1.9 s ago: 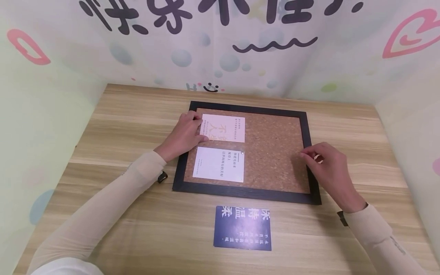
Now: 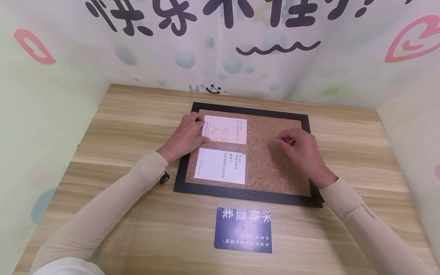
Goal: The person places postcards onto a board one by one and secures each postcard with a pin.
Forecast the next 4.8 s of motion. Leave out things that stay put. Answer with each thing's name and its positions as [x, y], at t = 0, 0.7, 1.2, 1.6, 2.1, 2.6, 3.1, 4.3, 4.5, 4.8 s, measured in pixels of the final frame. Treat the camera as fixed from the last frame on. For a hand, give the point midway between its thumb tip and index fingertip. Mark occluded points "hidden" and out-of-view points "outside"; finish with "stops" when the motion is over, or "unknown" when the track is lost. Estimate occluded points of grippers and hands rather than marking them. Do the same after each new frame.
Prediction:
small push pin: [276, 139] [268, 133] [261, 129] [256, 127] [250, 124] [248, 123] [245, 121] stops
right hand: [275, 141] [267, 135] [261, 131] [256, 129] [251, 125] [249, 123] [247, 121] stops

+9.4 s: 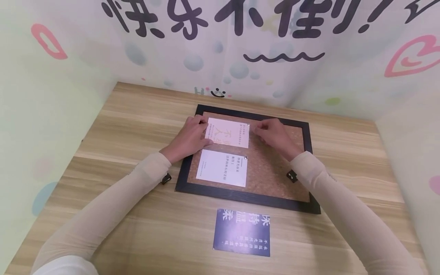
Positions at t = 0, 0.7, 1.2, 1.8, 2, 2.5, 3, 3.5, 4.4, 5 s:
left hand: [210, 135] [210, 136] [210, 135] [207, 138] [208, 143] [214, 158] [213, 168] [216, 181] [224, 205] [223, 214]

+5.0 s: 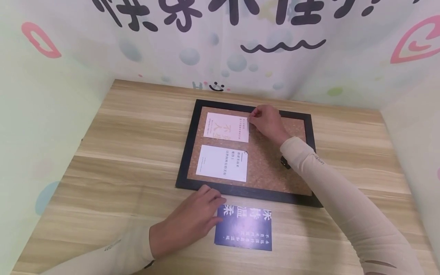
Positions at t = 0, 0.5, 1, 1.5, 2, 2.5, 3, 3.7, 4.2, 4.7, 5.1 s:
dark blue postcard: [243, 227] [243, 227] [243, 227] [243, 229] [245, 234] [245, 244] [244, 239] [245, 206] [242, 188] [243, 172] [247, 168]
left hand: [223, 211] [225, 220] [224, 222] [222, 225] [225, 217] [226, 220] [224, 216] [219, 196] [217, 185] [220, 173] [226, 170]

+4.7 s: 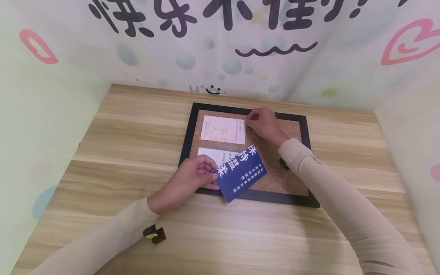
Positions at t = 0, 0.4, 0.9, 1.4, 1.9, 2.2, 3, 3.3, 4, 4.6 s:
dark blue postcard: [239, 173] [244, 169] [245, 169] [247, 164] [249, 164] [254, 167] [261, 167] [260, 167] [264, 168] [270, 170]
left hand: [216, 175] [222, 171] [223, 170] [226, 165] [228, 159] [233, 155] [241, 154] [241, 154] [246, 153] [252, 155]

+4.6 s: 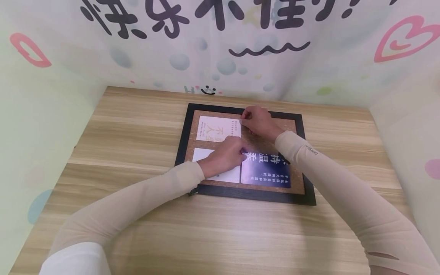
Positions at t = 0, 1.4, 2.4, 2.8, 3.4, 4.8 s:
left hand: [248, 155] [245, 172] stops
right hand: [240, 121] [240, 121] [240, 121] [243, 121] [263, 128] [284, 138]

